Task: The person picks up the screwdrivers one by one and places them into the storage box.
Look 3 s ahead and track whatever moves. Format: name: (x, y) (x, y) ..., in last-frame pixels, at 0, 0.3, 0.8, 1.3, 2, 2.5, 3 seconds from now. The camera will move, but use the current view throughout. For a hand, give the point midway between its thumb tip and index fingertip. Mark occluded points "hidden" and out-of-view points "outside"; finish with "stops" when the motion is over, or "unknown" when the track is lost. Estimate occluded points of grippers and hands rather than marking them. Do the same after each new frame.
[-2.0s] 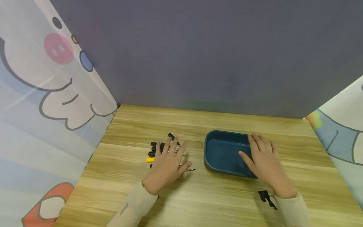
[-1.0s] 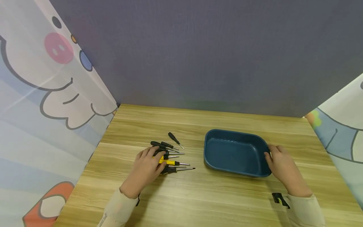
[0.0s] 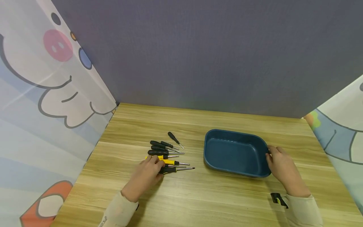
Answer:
black screwdriver with yellow markings: (176, 170) (176, 170) (175, 168) (181, 156) (218, 143) (243, 139) (245, 140)
left hand: (161, 175) (161, 175) (160, 174) (164, 163) (201, 148) (228, 145) (232, 146)

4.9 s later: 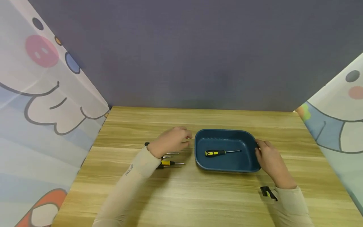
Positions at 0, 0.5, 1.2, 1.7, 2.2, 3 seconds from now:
left hand: (191, 144) (167, 156) (151, 170) (151, 172) (151, 172) (152, 165)

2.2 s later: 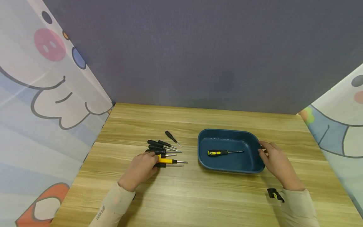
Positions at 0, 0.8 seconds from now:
slim black screwdriver: (166, 165) (168, 157)

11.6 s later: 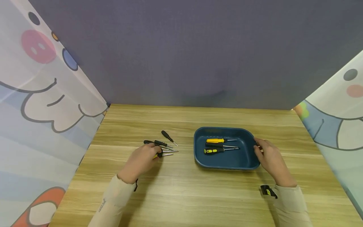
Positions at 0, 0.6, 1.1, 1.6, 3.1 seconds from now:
yellow-handled screwdriver: (157, 156) (157, 156) (157, 157) (157, 158) (222, 135)
left hand: (157, 159) (149, 162) (149, 162) (149, 163) (215, 140)

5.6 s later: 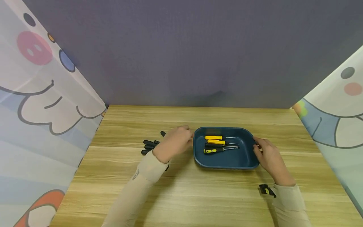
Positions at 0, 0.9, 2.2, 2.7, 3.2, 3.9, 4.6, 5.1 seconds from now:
thick black-handled screwdriver: (146, 152) (146, 152) (146, 152) (160, 152) (160, 153) (166, 149) (195, 137) (223, 137)
left hand: (192, 141) (153, 151) (152, 156) (152, 156) (152, 157) (158, 152) (188, 140) (216, 141)

